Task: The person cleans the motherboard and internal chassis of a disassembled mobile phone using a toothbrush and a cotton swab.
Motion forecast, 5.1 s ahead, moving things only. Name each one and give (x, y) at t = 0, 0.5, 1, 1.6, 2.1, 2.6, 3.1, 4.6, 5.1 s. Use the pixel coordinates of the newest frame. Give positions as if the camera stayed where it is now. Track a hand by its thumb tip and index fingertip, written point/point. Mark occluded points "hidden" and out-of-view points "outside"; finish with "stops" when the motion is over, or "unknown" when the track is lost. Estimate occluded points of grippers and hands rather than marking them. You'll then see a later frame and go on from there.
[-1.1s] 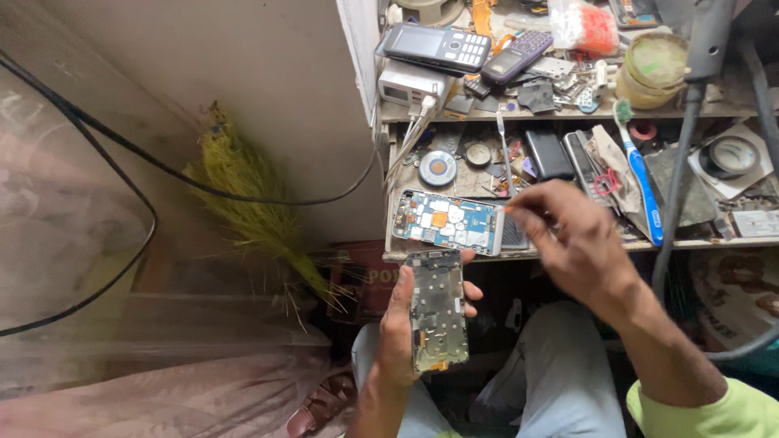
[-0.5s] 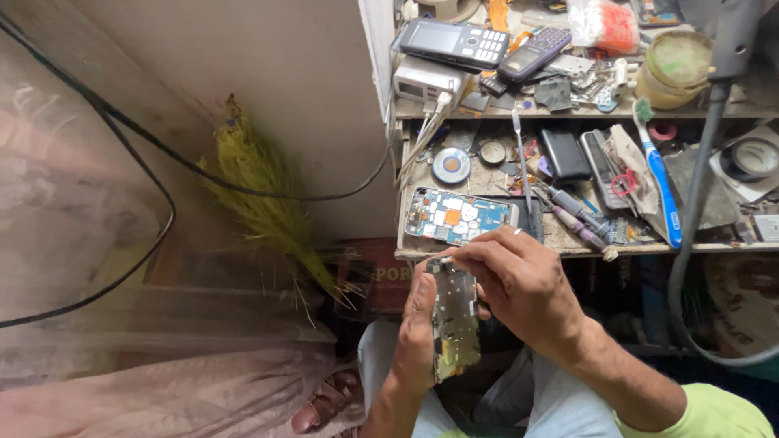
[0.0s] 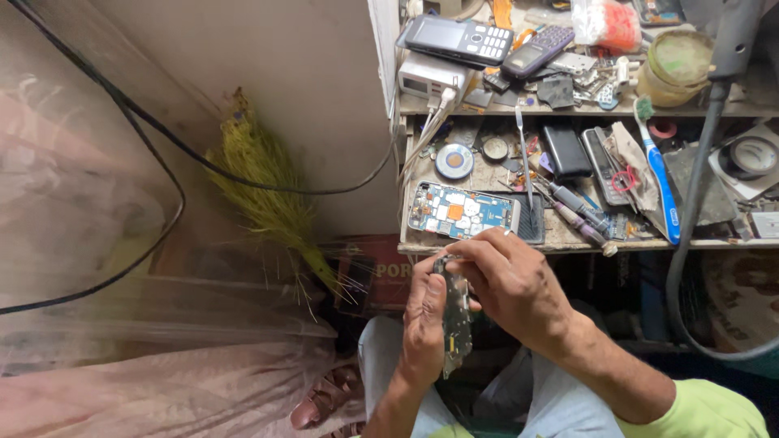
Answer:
metal phone chassis: (455, 319) (456, 321) (454, 323) (451, 323) (451, 327) (446, 345) (447, 360) (463, 363) (464, 364)
small cotton swab: (448, 257) (448, 264) (446, 265) (443, 265) (443, 271) (540, 276) (536, 299) (459, 305) (460, 305)
left hand: (432, 280)/(451, 254) (435, 282)/(452, 255) (433, 283)/(450, 256) (431, 285)/(448, 259) (428, 287)/(449, 261) (407, 291)/(461, 278) (411, 311)/(471, 308) (436, 318)/(463, 320) (437, 317)/(463, 319)
right hand: (458, 268)/(458, 254) (459, 270)/(462, 260) (457, 272)/(463, 265) (455, 272)/(460, 262) (453, 275)/(457, 267) (556, 276)/(541, 279) (552, 301)/(540, 301) (478, 307)/(471, 300) (476, 307)/(471, 300)

